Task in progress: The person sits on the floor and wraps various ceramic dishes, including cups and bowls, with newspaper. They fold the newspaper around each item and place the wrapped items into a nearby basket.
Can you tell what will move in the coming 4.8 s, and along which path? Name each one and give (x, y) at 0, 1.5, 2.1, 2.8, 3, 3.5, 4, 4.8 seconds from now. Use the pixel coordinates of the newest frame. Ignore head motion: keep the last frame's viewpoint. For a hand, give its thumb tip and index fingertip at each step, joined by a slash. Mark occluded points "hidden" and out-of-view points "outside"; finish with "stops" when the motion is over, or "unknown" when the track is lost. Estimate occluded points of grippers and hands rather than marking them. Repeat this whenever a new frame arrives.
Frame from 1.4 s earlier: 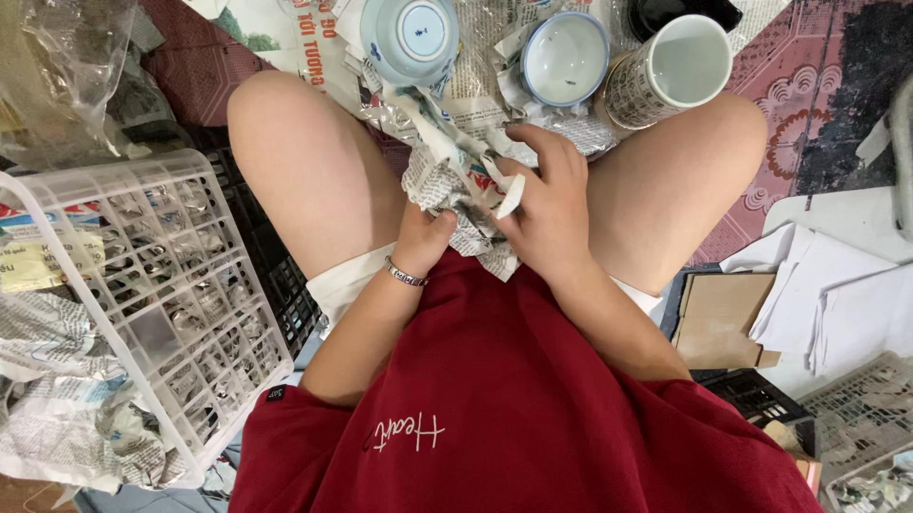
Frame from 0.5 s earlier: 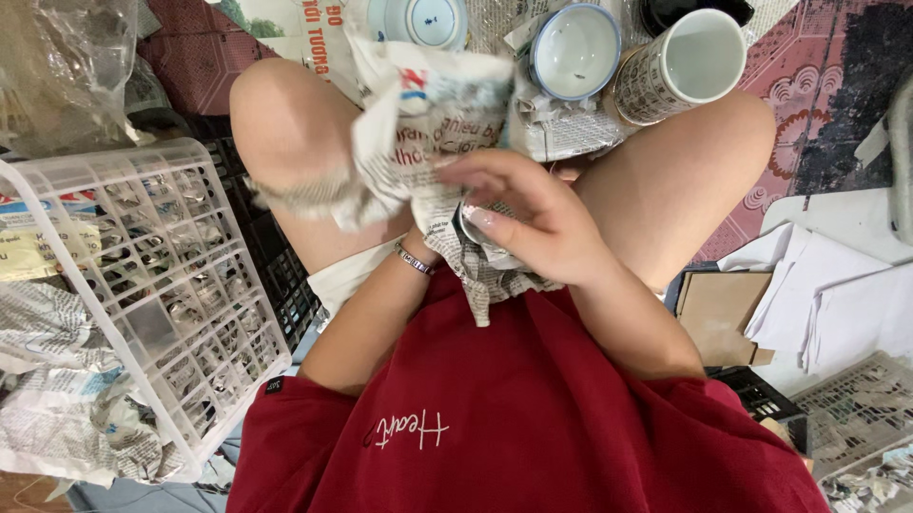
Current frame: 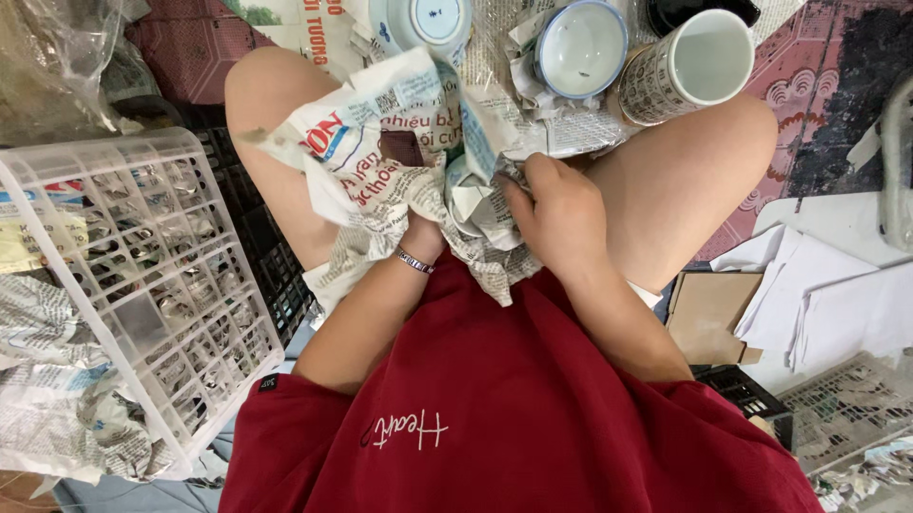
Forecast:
printed newspaper sheet with red and blue headlines: (407, 164) (403, 130) (402, 132) (415, 160) (405, 147) (404, 187) (421, 163) (373, 174)
small blue and white ceramic cup: hidden (516, 158) (599, 61) (583, 44) stops
left hand: (454, 174)/(472, 168) (408, 165)/(417, 146) (399, 163)/(407, 143) (450, 179)/(443, 148) (384, 178)/(368, 146) (396, 186)/(293, 126) (460, 207)/(421, 127) (406, 198)/(374, 139)
right hand: (507, 186)/(533, 181) (548, 189)/(547, 171) (574, 110)/(574, 87) (549, 160)/(550, 135) (566, 166)/(573, 117) (491, 174)/(485, 182) (460, 204)/(450, 183) (461, 196)/(456, 194)

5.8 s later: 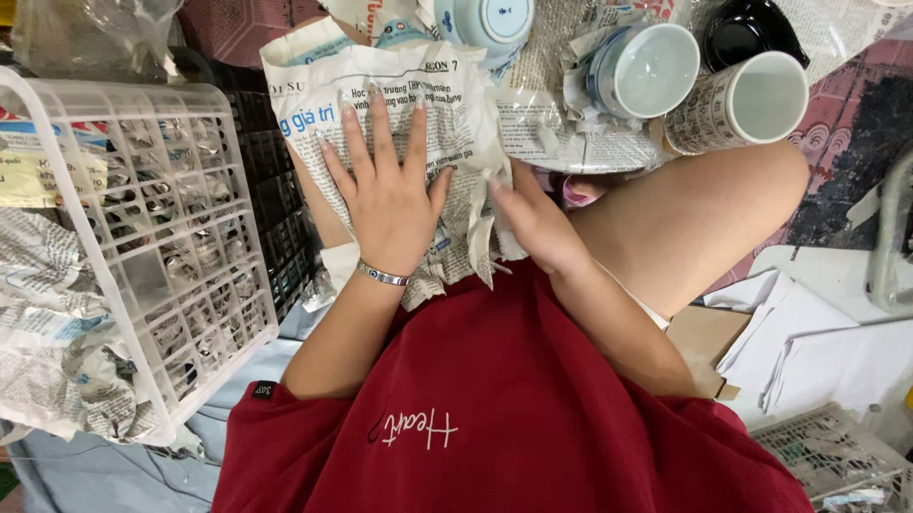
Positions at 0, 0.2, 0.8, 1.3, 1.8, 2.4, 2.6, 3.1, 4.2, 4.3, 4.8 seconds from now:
printed newspaper sheet with red and blue headlines: (399, 160) (401, 162) (389, 142) (383, 155) (379, 151) (383, 148) (382, 148) (382, 143) stops
left hand: (448, 168)/(420, 107) (440, 202)/(427, 148) (393, 203)/(363, 147) (458, 208)/(431, 146) (447, 193)/(439, 144) (446, 206)/(463, 165) (451, 200)/(457, 162) (456, 200)/(448, 163) (463, 213)/(440, 155) (462, 211)/(439, 153) (462, 210)/(446, 157)
right hand: (494, 183)/(492, 152) (479, 210)/(473, 184) (477, 179)/(467, 182) (480, 215)/(526, 171) (492, 223)/(501, 208) (482, 237)/(520, 167) (498, 223)/(513, 191) (495, 209)/(524, 181) (532, 206)/(533, 181) (519, 223)/(529, 189) (491, 218)/(480, 209)

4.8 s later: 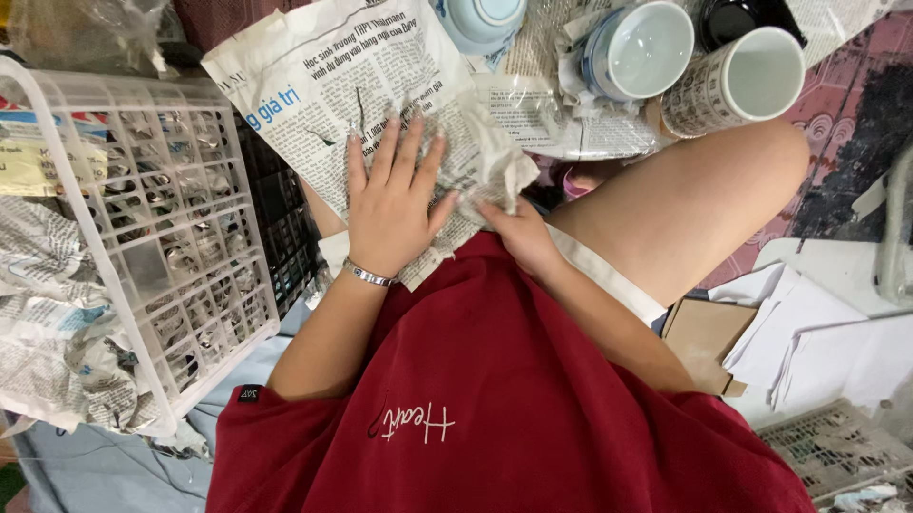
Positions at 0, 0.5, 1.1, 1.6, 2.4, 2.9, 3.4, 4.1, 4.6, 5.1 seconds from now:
printed newspaper sheet with red and blue headlines: (378, 125) (354, 139) (324, 123) (354, 145) (360, 144) (353, 142) (355, 159) (342, 138) (351, 126) (343, 118)
left hand: (453, 193)/(436, 139) (410, 198)/(385, 141) (397, 192)/(385, 148) (350, 98)/(293, 14) (336, 92)/(291, 14) (341, 99)/(288, 15) (362, 111)/(303, 33) (272, 148)/(243, 113) (371, 163)/(328, 108) (356, 160)/(343, 117)
right hand: (482, 205)/(472, 197) (474, 240)/(439, 221) (438, 233)/(409, 221) (454, 273)/(427, 256) (447, 173)/(391, 171) (417, 190)/(379, 187) (413, 205)/(383, 201) (367, 109)/(386, 108) (392, 88)/(409, 82) (369, 100)/(390, 79)

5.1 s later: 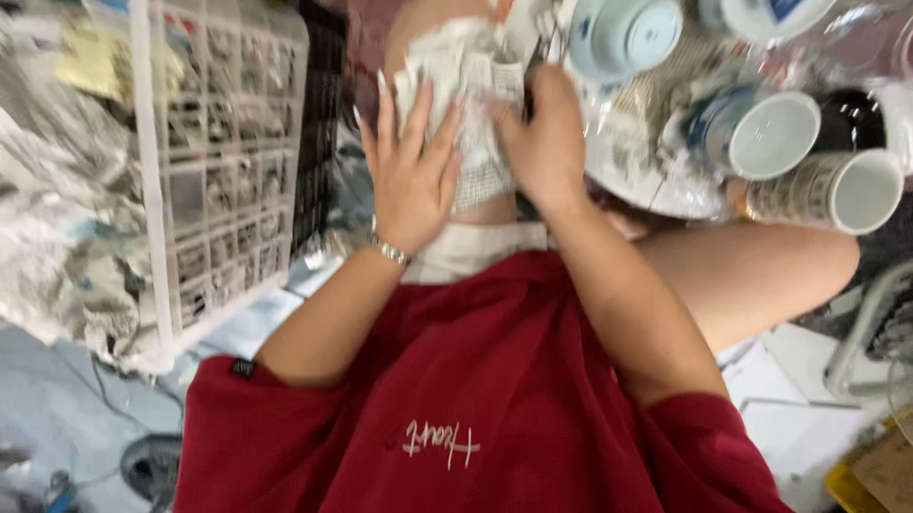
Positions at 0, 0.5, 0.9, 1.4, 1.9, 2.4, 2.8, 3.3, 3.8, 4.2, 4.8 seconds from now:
printed newspaper sheet with red and blue headlines: (459, 114) (469, 129) (574, 147) (585, 145) (579, 162) (592, 236) (586, 213) (600, 166) (595, 158) (592, 159) (587, 168)
left hand: (456, 158)/(459, 113) (456, 155)/(400, 83) (545, 204)/(518, 125) (568, 192)/(576, 171) (568, 214)/(574, 188) (576, 253)/(585, 216) (580, 212)/(583, 210) (579, 227)/(578, 198) (587, 230)/(588, 201) (578, 236)/(580, 206) (579, 246)/(589, 230)
right hand: (493, 105)/(522, 91) (498, 151)/(517, 120) (598, 184)/(595, 171) (615, 223)/(630, 222) (630, 218)/(635, 220) (590, 260)/(632, 188) (605, 237)/(598, 215) (616, 240)/(634, 219) (634, 239)/(640, 245) (641, 234)/(650, 236) (621, 240)/(606, 236)

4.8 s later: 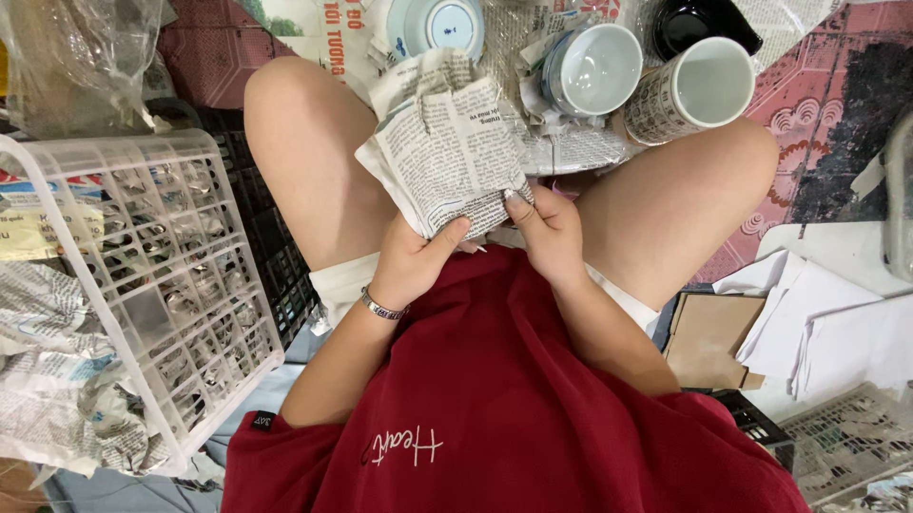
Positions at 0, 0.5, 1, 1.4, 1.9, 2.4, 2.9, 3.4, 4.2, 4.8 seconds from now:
printed newspaper sheet with red and blue headlines: (445, 147) (470, 170) (481, 214) (482, 228) (481, 216) (453, 144) (334, 22) (396, 18) (371, 34) (371, 34)
pale blue footed ceramic bowl: (438, 29) (438, 29) (438, 29) (438, 29) (438, 29) (438, 29) (423, 24) (433, 70) (413, 27) (422, 33)
left hand: (462, 219)/(467, 201) (472, 243)/(481, 221) (465, 233)/(461, 221) (459, 216)/(468, 193) (466, 218)/(468, 174) (423, 169)/(421, 129) (337, 60)/(343, 34) (390, 63)/(389, 51) (358, 75)/(338, 35) (373, 72)/(349, 27)
right hand: (512, 198)/(501, 199) (519, 219)/(508, 186) (510, 249)/(508, 221) (513, 230)/(506, 212) (517, 212)/(500, 212) (504, 126)/(492, 107) (414, 93)/(413, 3) (423, 123)/(441, 43) (402, 77)/outside (410, 113)/(403, 9)

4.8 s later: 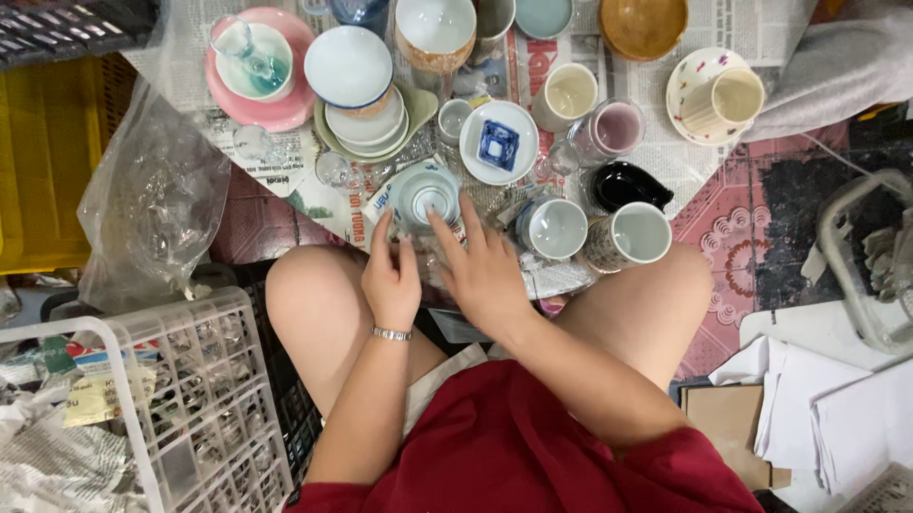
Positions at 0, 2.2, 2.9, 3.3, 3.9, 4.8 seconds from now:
crumpled newspaper with green picture: hidden hidden (493, 317) (519, 330) (522, 306) (521, 261)
left hand: (406, 240)/(386, 213) (357, 233)/(353, 215) (489, 322)/(468, 283) (485, 332)/(465, 293) (449, 307)/(452, 302) (484, 340)/(465, 290)

